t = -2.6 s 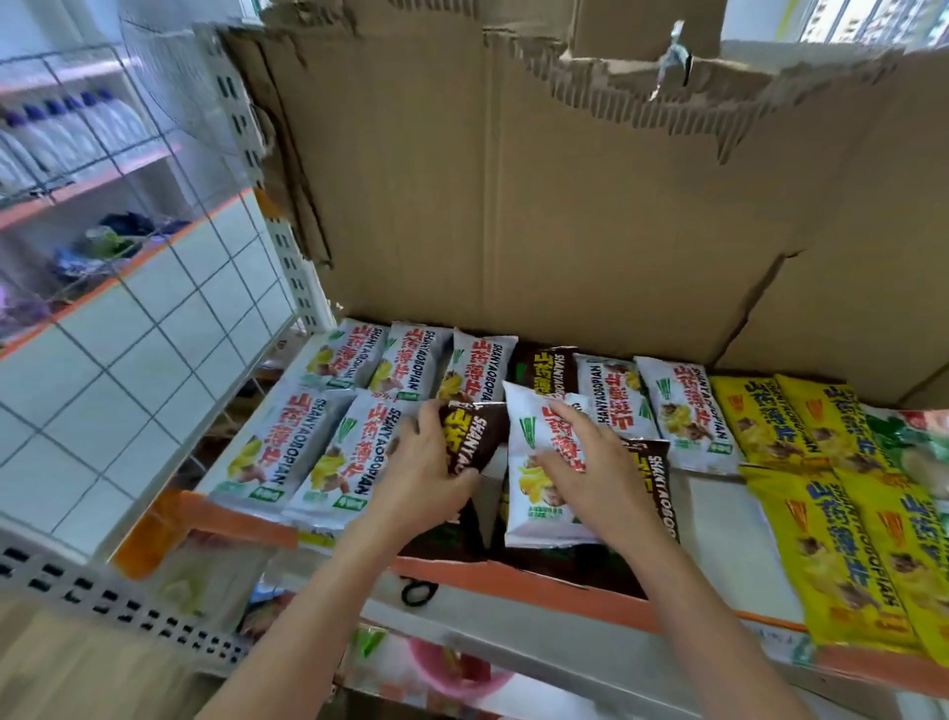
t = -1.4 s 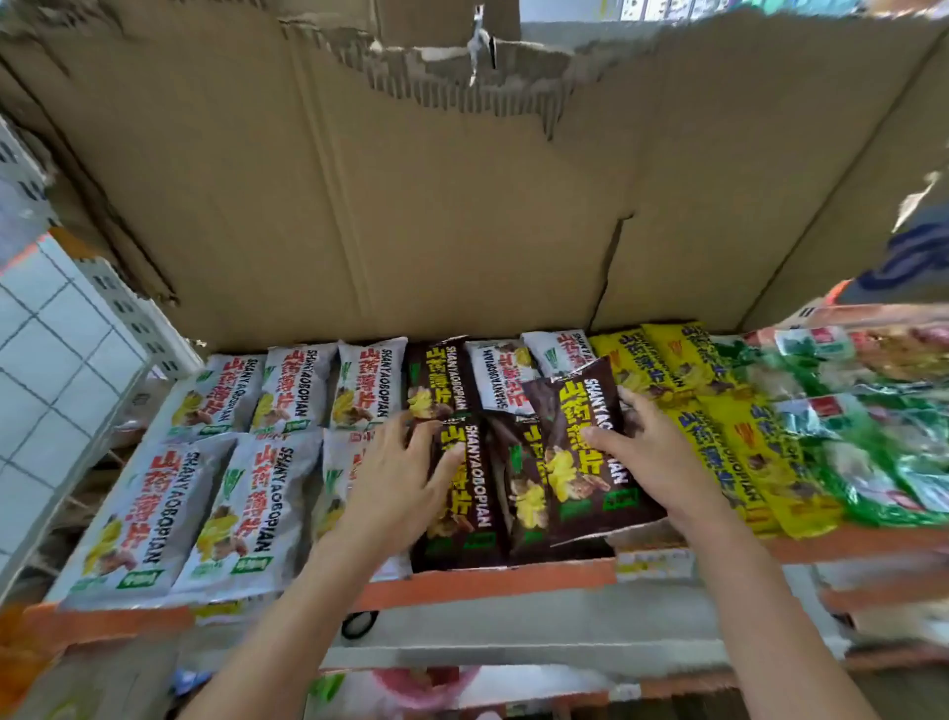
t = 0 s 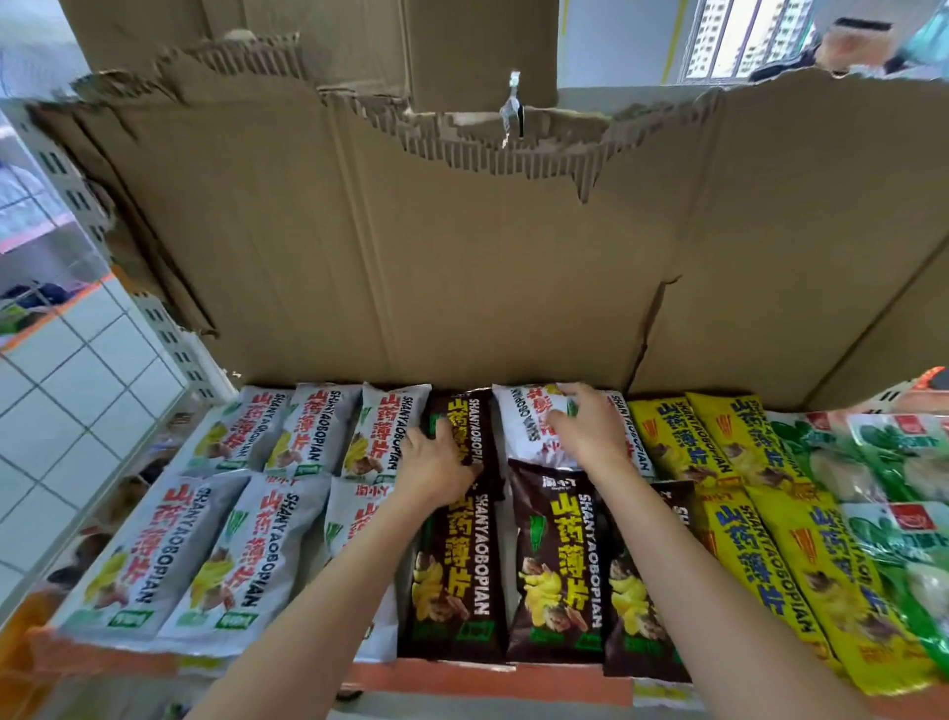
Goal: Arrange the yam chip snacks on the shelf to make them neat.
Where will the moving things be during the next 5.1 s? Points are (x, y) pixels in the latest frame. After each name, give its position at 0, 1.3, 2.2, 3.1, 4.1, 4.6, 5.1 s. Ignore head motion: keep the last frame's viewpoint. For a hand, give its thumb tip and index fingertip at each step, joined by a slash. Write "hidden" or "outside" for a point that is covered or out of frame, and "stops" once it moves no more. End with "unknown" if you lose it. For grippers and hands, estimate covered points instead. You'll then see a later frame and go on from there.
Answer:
brown yam chip bag: (455, 576) (455, 576) (455, 576) (466, 569) (454, 519) (608, 455) (607, 439)
brown yam chip bag: (463, 430) (540, 430) (534, 438) stops
white yam chip bag: (537, 425) (447, 440) (455, 426) stops
white yam chip bag: (626, 430) (626, 430) (592, 427) (585, 385) (453, 629) (458, 601) (444, 575)
left hand: (481, 459)/(439, 417) (446, 421)/(429, 407) (501, 459)/(477, 410) (492, 552)/(462, 493) (462, 473)/(442, 441) (487, 535)/(497, 483) (539, 457)/(530, 425)
right hand: (549, 409)/(561, 383) (566, 418)/(574, 408) (585, 446)/(631, 420) (583, 417)/(628, 385) (480, 476)/(487, 452) (612, 453)/(627, 403) (589, 444)/(602, 408)

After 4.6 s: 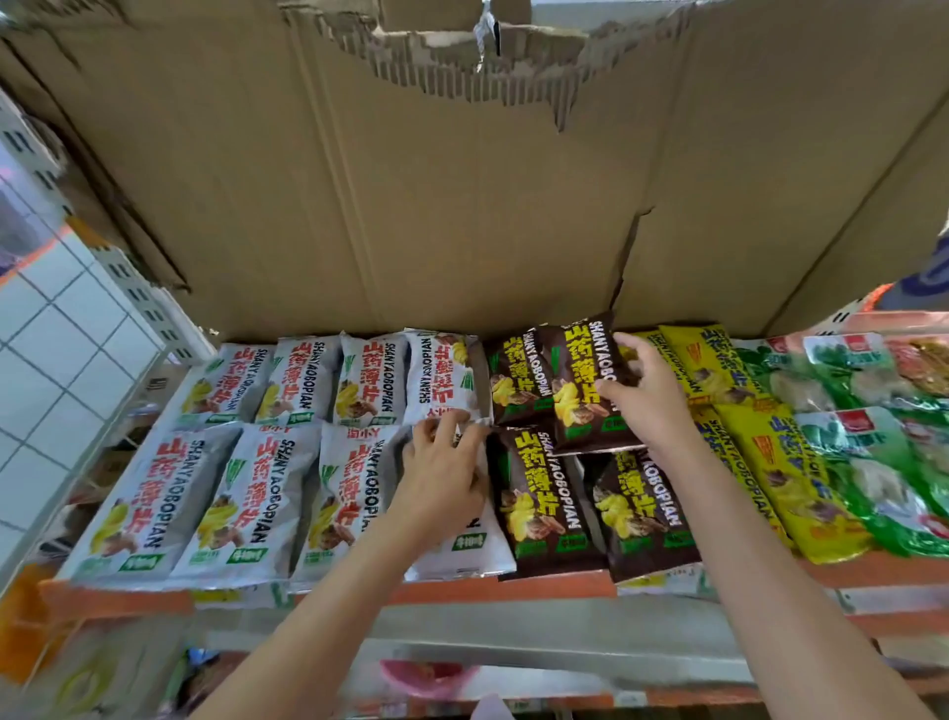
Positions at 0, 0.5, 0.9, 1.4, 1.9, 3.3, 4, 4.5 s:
white yam chip bag: (460, 520) (443, 500) stops
left hand: (481, 464)/(487, 416) (526, 389)/(515, 361) (553, 393)/(533, 346) (548, 397)/(521, 349) (604, 517)/(554, 446) (301, 455)/(306, 411) (447, 496)/(463, 458) (732, 539)/(713, 510)
right hand: (594, 380)/(606, 333) (572, 375)/(582, 343) (560, 389)/(562, 349) (581, 405)/(569, 362) (590, 470)/(597, 422) (353, 464)/(344, 427) (508, 485)/(519, 458) (765, 530)/(778, 501)

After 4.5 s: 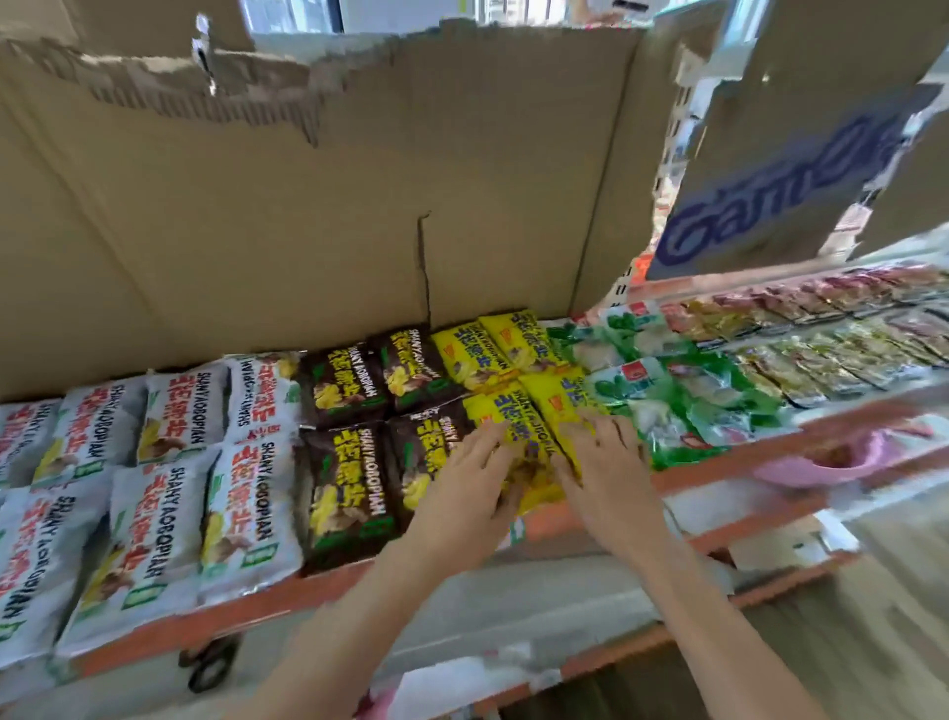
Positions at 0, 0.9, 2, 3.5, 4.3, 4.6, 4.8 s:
yellow Konchew snack packet: hidden (813, 366) (827, 359) (823, 363) (843, 353) (870, 338) (884, 328)
left hand: (517, 486)/(513, 466) (670, 387)/(628, 351) (785, 380)/(740, 348) (869, 360)/(760, 344) (734, 325)/(726, 321) (754, 329)/(728, 322) (758, 326)/(732, 322)
right hand: (557, 474)/(566, 447) (714, 393)/(698, 373) (808, 363)/(789, 349) (833, 357)/(816, 348) (797, 371)/(790, 356) (802, 362)/(815, 352) (807, 352)/(823, 342)

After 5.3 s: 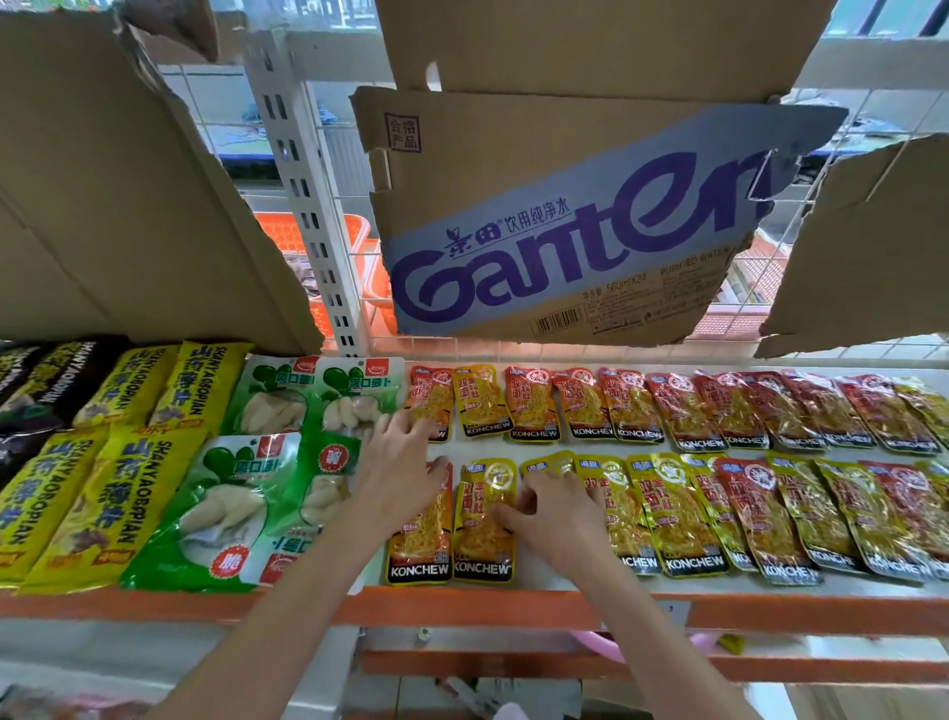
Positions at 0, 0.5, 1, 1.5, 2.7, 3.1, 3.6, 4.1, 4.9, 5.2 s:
red Konchew snack packet: (421, 524) (421, 524) (420, 529) (428, 523) (488, 399) stops
yellow Konchew snack packet: (482, 399) (477, 399) (485, 415) (516, 459) (427, 523) (419, 517) stops
left hand: (448, 452)/(434, 424) (455, 498)/(414, 466) (465, 519)/(426, 452) (464, 479)/(441, 454) (460, 535)/(447, 465) (531, 513)/(514, 457) (591, 519)/(568, 451) (583, 500)/(569, 449) (726, 520)/(714, 464) (757, 512)/(719, 460)
right hand: (486, 498)/(521, 508) (474, 413)/(515, 386) (497, 421)/(500, 419) (526, 464)/(523, 456) (493, 418)/(505, 412) (594, 469)/(579, 460) (612, 532)/(616, 499) (647, 535)/(645, 509) (768, 508)/(767, 474) (779, 506)/(777, 467)

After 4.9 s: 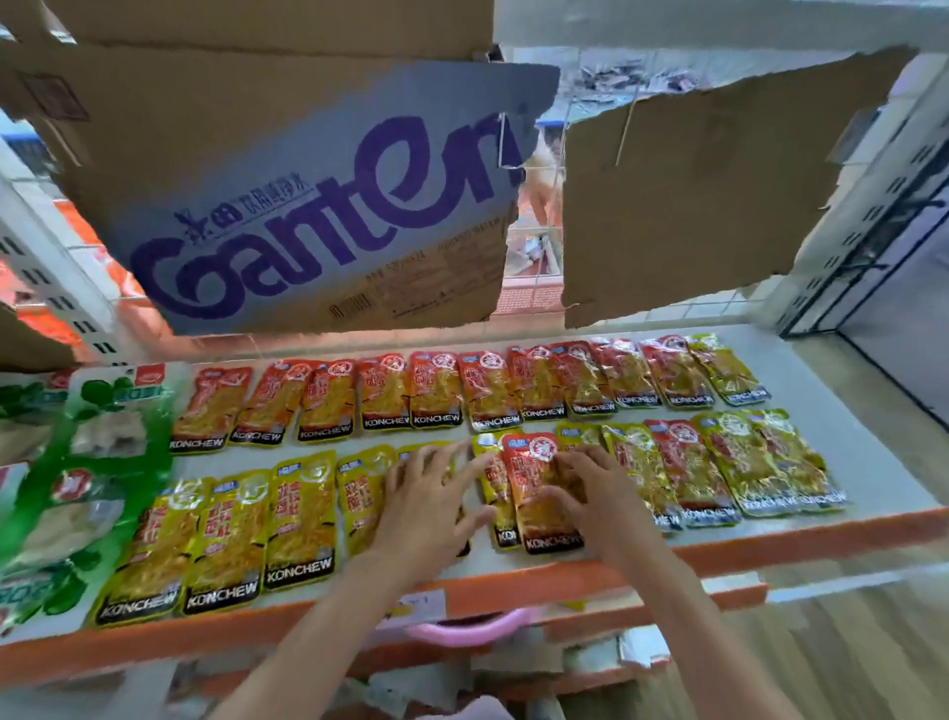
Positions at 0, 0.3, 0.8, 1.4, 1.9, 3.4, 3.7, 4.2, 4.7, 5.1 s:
red Konchew snack packet: (540, 491) (540, 491) (548, 486) (545, 484) (662, 438) (726, 368) (746, 365) stops
red Konchew snack packet: (692, 472) (692, 472) (692, 472) (692, 472) (692, 472) (692, 472) (692, 472) (692, 472) (688, 454) (668, 420)
yellow Konchew snack packet: (727, 370) (727, 370) (727, 370) (727, 370) (727, 370) (713, 364) (742, 381) (735, 408) (754, 405) (699, 458)
left hand: (495, 499)/(493, 442) (528, 485)/(503, 437) (537, 490)/(501, 438) (542, 481)/(516, 431) (629, 469)/(619, 422) (704, 367)/(700, 375) (725, 392)/(727, 394) (658, 451)/(638, 437) (701, 442)/(666, 429) (660, 408)/(639, 389)
right hand: (541, 479)/(552, 445) (544, 477)/(555, 437) (540, 482)/(566, 445) (538, 483)/(578, 465) (662, 430)/(684, 404) (741, 367)/(745, 348) (735, 405)/(746, 405) (742, 417)/(753, 411) (755, 415)/(759, 400) (718, 432)/(704, 437)

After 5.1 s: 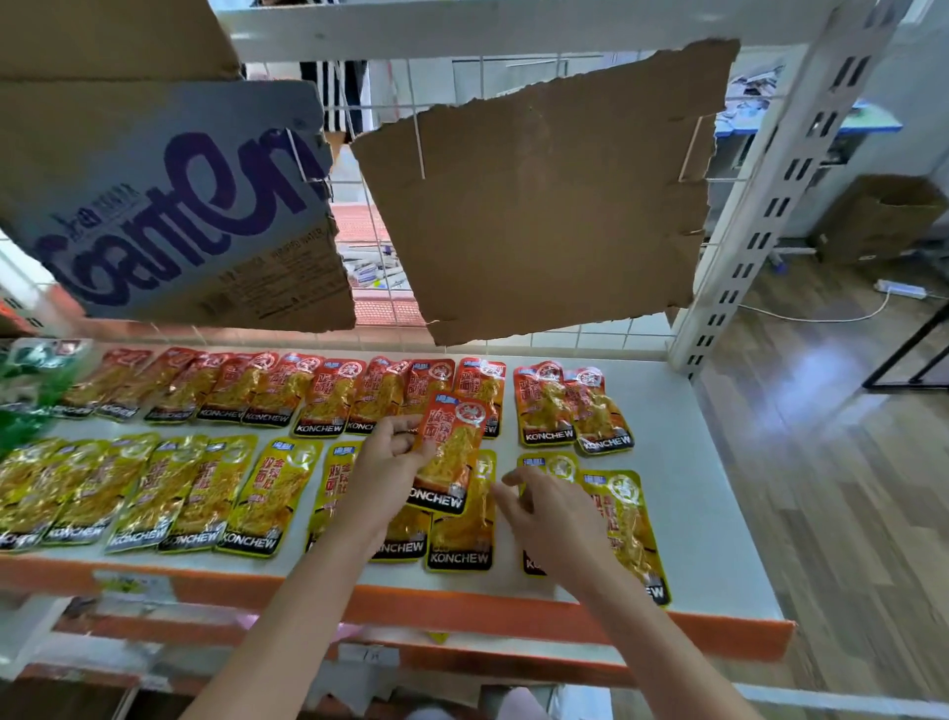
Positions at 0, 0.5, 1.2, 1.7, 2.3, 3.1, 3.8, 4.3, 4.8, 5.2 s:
red Konchew snack packet: (446, 453) (651, 421) (645, 403) (645, 403) hidden hidden hidden hidden hidden hidden
left hand: (437, 438)/(430, 415) (617, 501)/(603, 455) (540, 483)/(540, 450) (305, 505)/(304, 475) outside outside outside outside outside outside
right hand: (489, 474)/(499, 479) (647, 427)/(653, 426) (582, 426)/(579, 405) (350, 531)/(353, 527) outside outside outside outside outside outside

